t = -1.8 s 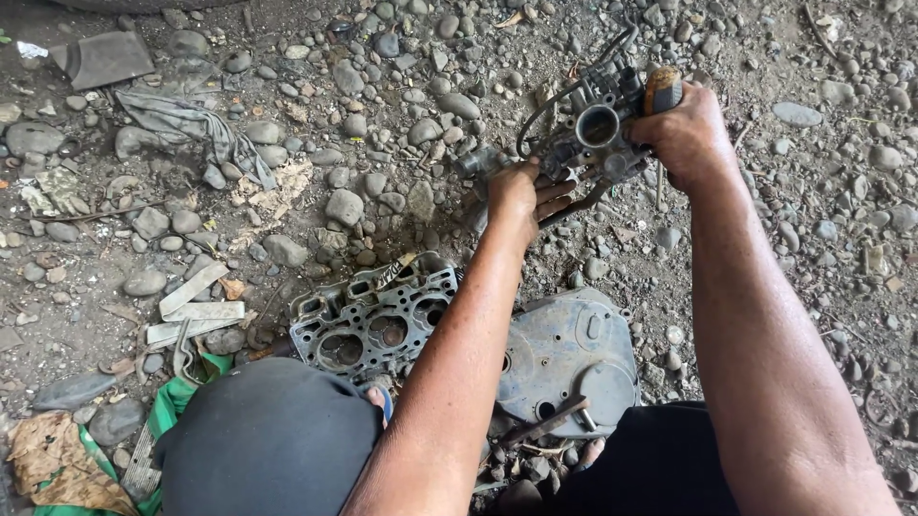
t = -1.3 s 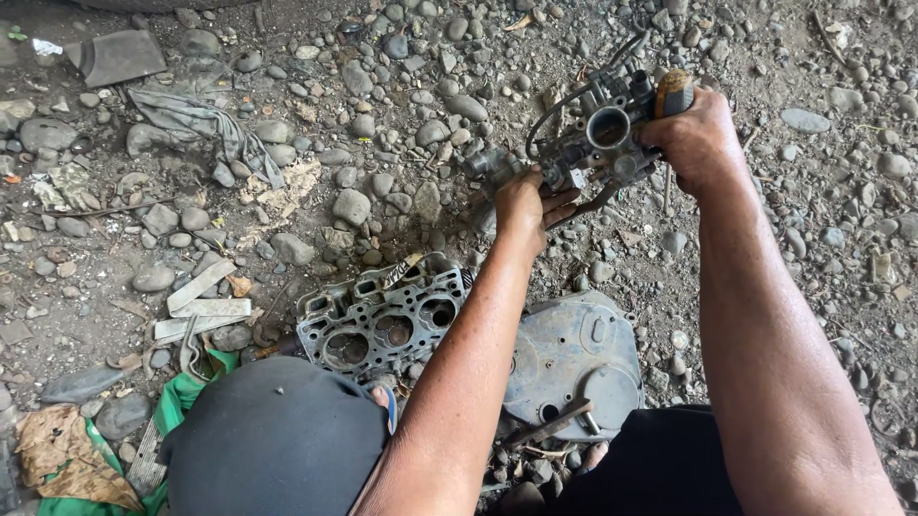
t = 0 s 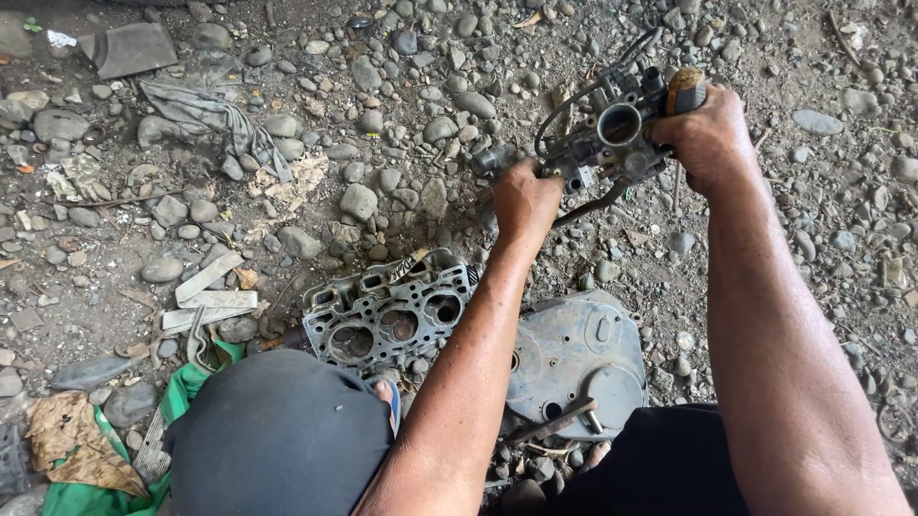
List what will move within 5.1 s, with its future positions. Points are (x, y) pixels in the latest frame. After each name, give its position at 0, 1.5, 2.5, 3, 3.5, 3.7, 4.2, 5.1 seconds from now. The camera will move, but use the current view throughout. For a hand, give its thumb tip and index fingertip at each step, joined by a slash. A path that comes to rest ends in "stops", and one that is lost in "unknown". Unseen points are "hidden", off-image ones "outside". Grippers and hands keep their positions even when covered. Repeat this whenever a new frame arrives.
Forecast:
metal carburetor and intake manifold assembly with hoses: (598, 140) (598, 139) (589, 134) (583, 136) (583, 140) (578, 141) (580, 139) (564, 146)
screwdriver with orange and black handle: (684, 109) (685, 105) (670, 94) (659, 93) (656, 95) (652, 95) (656, 96) (639, 95)
left hand: (557, 187)/(558, 184) (559, 178)/(563, 153) (539, 163)/(533, 151) (545, 164)/(538, 152) (541, 157)/(537, 153) (544, 166)/(538, 151) (549, 169)/(541, 161) (547, 166)/(535, 154)
right hand: (656, 137)/(663, 114) (655, 131)/(658, 111) (627, 134)/(646, 112) (615, 130)/(648, 98) (612, 132)/(652, 96) (608, 135)/(639, 100) (618, 131)/(655, 92) (602, 132)/(627, 94)

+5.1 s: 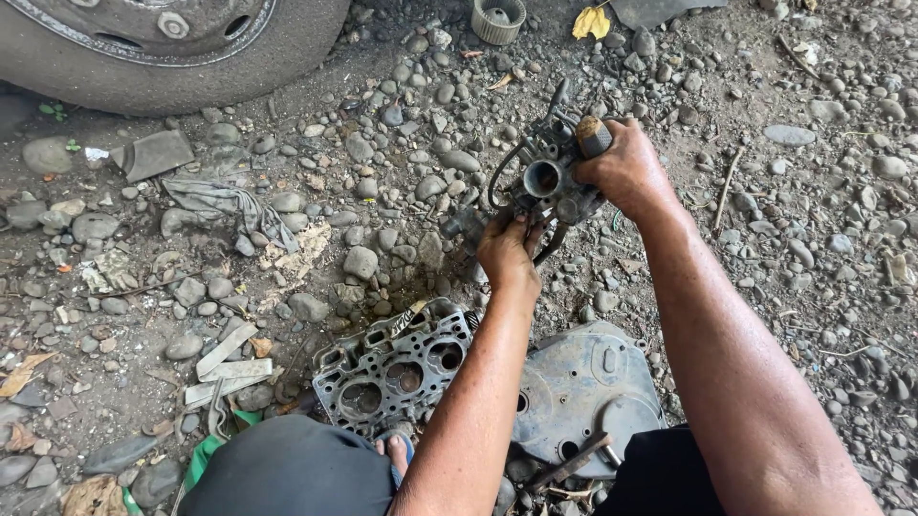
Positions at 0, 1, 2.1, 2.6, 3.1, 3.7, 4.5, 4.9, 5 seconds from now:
right hand: (565, 179)/(584, 143) (573, 180)/(589, 149) (575, 177)/(585, 154) (575, 185)/(586, 157) (585, 187)/(591, 159) (588, 187)/(594, 153) (568, 190)/(582, 147) stops

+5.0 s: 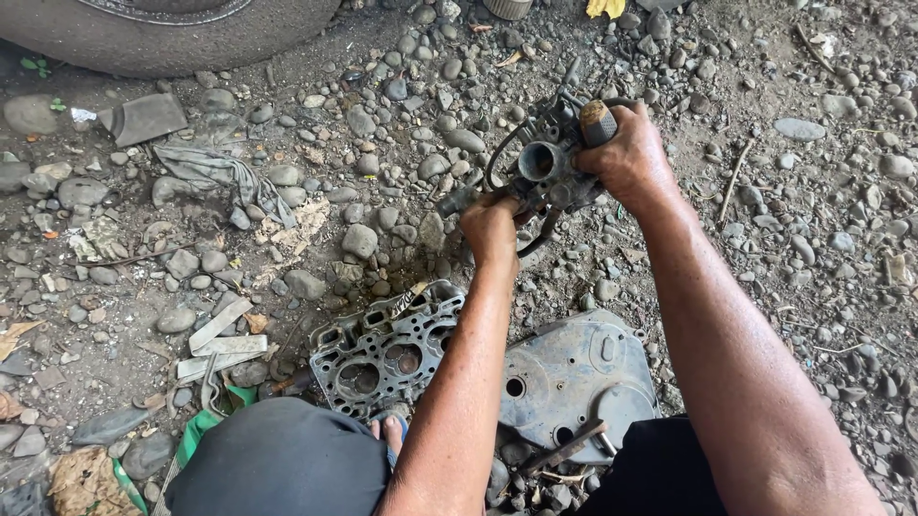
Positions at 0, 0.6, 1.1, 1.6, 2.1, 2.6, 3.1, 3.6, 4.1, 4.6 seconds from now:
screwdriver with orange and black handle: (598, 130) (593, 134) (586, 136) (578, 135) (579, 136) (582, 136) (583, 137) (582, 140) (581, 142) (593, 133)
left hand: (519, 202)/(513, 189) (534, 200)/(523, 190) (496, 210)/(499, 194) (500, 210)/(500, 195) (500, 207)/(495, 193) (503, 210)/(496, 201) (496, 204)/(484, 201) (492, 199)/(483, 199) (490, 203)/(483, 203) (511, 194)/(508, 190)
right hand: (571, 170)/(587, 126) (566, 173)/(583, 128) (563, 164)/(582, 117) (553, 162)/(571, 125) (555, 165)/(572, 123) (555, 164)/(572, 114) (539, 173)/(572, 131) (543, 177)/(571, 127) (548, 175)/(568, 124) (572, 183)/(569, 119)

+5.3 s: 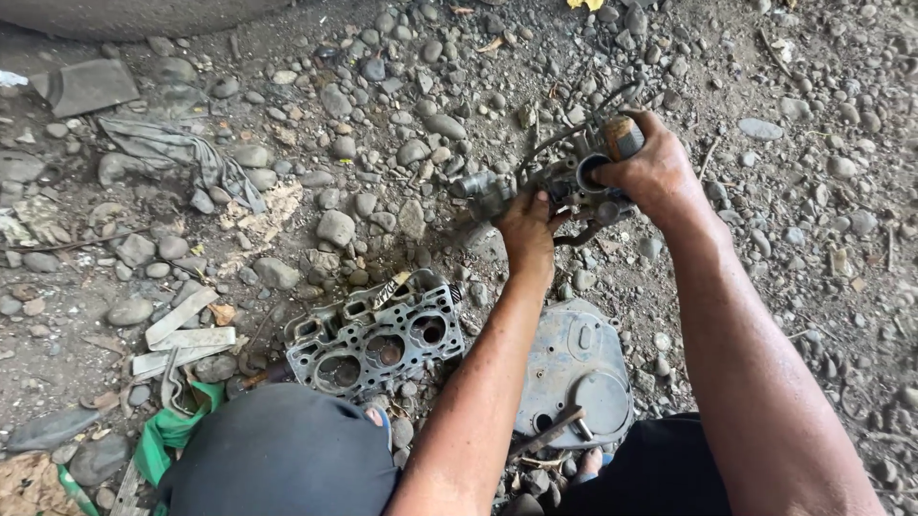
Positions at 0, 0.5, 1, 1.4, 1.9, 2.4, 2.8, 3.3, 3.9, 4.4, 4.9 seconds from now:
metal carburetor and intake manifold assembly with hoses: (562, 183) (603, 198) (600, 200) (603, 200) (601, 196) (586, 192) (586, 190) (578, 188) (569, 188) stops
screwdriver with orange and black handle: (625, 148) (680, 177) (675, 177) (676, 177) (674, 170) (661, 161) (658, 158) (647, 156) (634, 154) (641, 154) (632, 153)
left hand: (543, 190)/(539, 177) (587, 216)/(572, 187) (584, 217)/(570, 196) (585, 214)/(575, 200) (569, 213)/(563, 207) (560, 205)/(558, 197) (552, 205)/(551, 199) (554, 200)/(551, 192) (536, 205)/(533, 198) (542, 203)/(537, 196) (544, 200)/(541, 191)
right hand: (583, 183)/(610, 119) (641, 209)/(651, 156) (639, 212)/(645, 159) (641, 211)/(648, 162) (636, 205)/(647, 160) (627, 191)/(645, 143) (614, 193)/(638, 152) (606, 190)/(633, 146) (593, 191)/(620, 145) (601, 191)/(628, 144) (589, 189)/(623, 146)

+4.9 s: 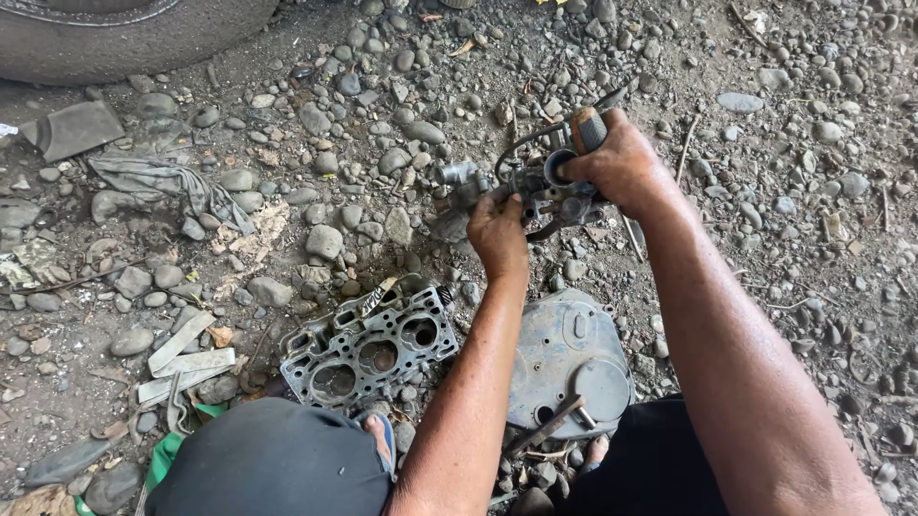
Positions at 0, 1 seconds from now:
screwdriver with orange and black handle: (592, 140) (569, 141)
right hand: (554, 180)/(585, 134) (529, 184)/(567, 135)

